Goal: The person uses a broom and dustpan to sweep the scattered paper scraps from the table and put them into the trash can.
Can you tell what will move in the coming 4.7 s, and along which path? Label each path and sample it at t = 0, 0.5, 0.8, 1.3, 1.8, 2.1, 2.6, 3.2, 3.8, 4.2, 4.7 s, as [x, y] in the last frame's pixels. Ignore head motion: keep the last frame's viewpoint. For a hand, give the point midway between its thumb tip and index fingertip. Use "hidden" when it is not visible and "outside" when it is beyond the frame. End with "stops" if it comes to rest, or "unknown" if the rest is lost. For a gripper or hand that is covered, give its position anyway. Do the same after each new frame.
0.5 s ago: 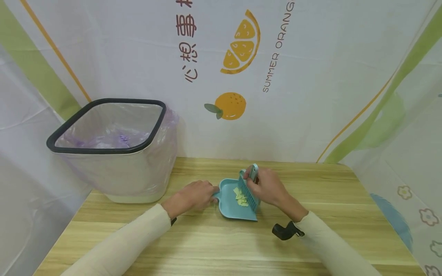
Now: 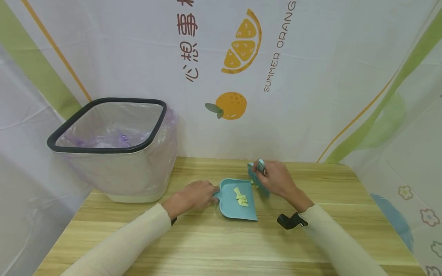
light blue dustpan: [236, 199] [236, 200] [236, 199] [236, 199] [236, 200] [236, 200] [236, 199] [236, 200] [236, 199] [235, 190] [231, 177]
light blue hand brush: [259, 178] [253, 180] [250, 172] [245, 176] [261, 175] [263, 185] [254, 193] [246, 191] [267, 189] [270, 194] [270, 196]
pile of yellow paper scraps: [241, 198] [241, 198] [241, 198] [241, 198] [241, 198] [241, 198] [241, 198] [235, 201] [235, 200] [233, 191] [231, 179]
left hand: [213, 199] [213, 199] [213, 199] [214, 199] [214, 199] [213, 199] [213, 199] [214, 199] [215, 198] [212, 189] [206, 179]
right hand: [252, 172] [247, 177] [247, 172] [242, 179] [256, 170] [256, 179] [245, 186] [239, 183] [263, 178] [266, 182] [264, 183]

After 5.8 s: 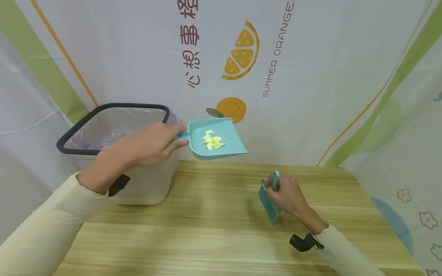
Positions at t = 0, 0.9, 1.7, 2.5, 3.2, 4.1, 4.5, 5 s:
light blue dustpan: [213, 139] [146, 123] [120, 121] [124, 121] [115, 117] [160, 117] [191, 129] [218, 150]
pile of yellow paper scraps: [213, 141] [148, 126] [122, 124] hidden hidden hidden hidden hidden
left hand: [183, 141] [114, 131] [87, 126] [90, 122] [78, 125] [126, 126] [154, 138] [184, 153]

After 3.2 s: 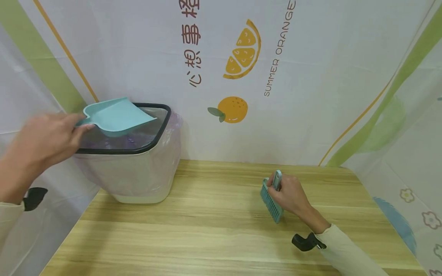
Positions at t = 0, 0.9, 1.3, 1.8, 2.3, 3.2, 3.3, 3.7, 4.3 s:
light blue dustpan: [117, 117] [162, 116] [192, 128] [219, 149] [234, 177] [240, 205] [241, 206] stops
light blue hand brush: [272, 198] [272, 198] [271, 198] [272, 198] [272, 199] [272, 199] [272, 199] [272, 199] [289, 199]
left hand: [81, 124] [127, 125] [155, 137] [186, 153] [206, 176] [215, 203] [215, 204] stops
right hand: [266, 185] [266, 186] [265, 186] [266, 186] [266, 186] [267, 187] [267, 187] [267, 187] [284, 187]

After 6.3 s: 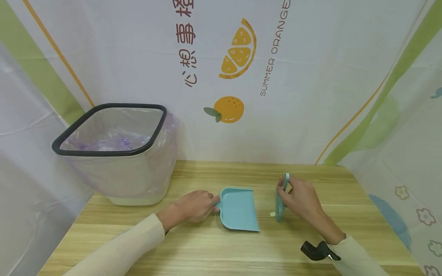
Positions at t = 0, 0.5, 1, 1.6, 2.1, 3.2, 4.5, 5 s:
light blue dustpan: [238, 209] [238, 209] [237, 209] [238, 209] [238, 209] [236, 188] [182, 127] [150, 125]
light blue hand brush: [281, 199] [284, 206] [263, 201] [262, 201] [251, 200] [266, 202] stops
single yellow paper scrap: [272, 214] [271, 213] [259, 214] [252, 211] [237, 212] [236, 192] [184, 132] [153, 129]
left hand: [213, 209] [212, 208] [213, 208] [212, 209] [213, 208] [210, 186] [150, 134] [115, 133]
right hand: [276, 188] [275, 195] [256, 191] [254, 191] [247, 188] [260, 190] stops

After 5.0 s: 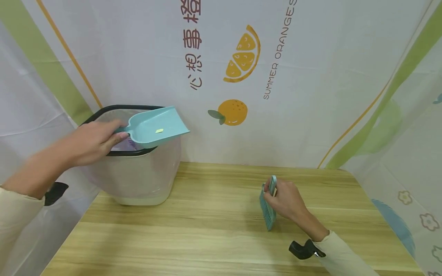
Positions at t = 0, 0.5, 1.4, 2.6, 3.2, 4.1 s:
light blue dustpan: [156, 126] [131, 126] [126, 122] [175, 128] [216, 153] [232, 196]
single yellow paper scrap: [160, 130] [135, 131] hidden hidden hidden hidden
left hand: [122, 134] [97, 131] [93, 124] [141, 135] [181, 155] [205, 193]

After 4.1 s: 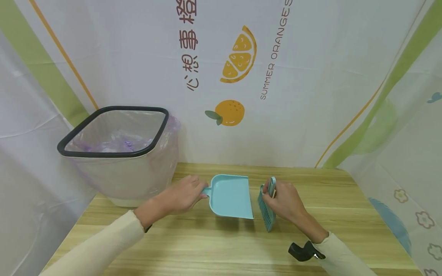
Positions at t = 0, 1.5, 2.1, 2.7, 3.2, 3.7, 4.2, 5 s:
light blue dustpan: [229, 196] [232, 208] [234, 206] stops
light blue hand brush: [267, 205] [249, 209] [247, 207] [247, 206] [247, 203] [254, 187] [255, 190] [270, 190]
left hand: [203, 193] [210, 204] stops
right hand: [262, 193] [249, 220] [244, 219] [245, 222] [250, 214] [255, 187] [260, 183] [270, 180]

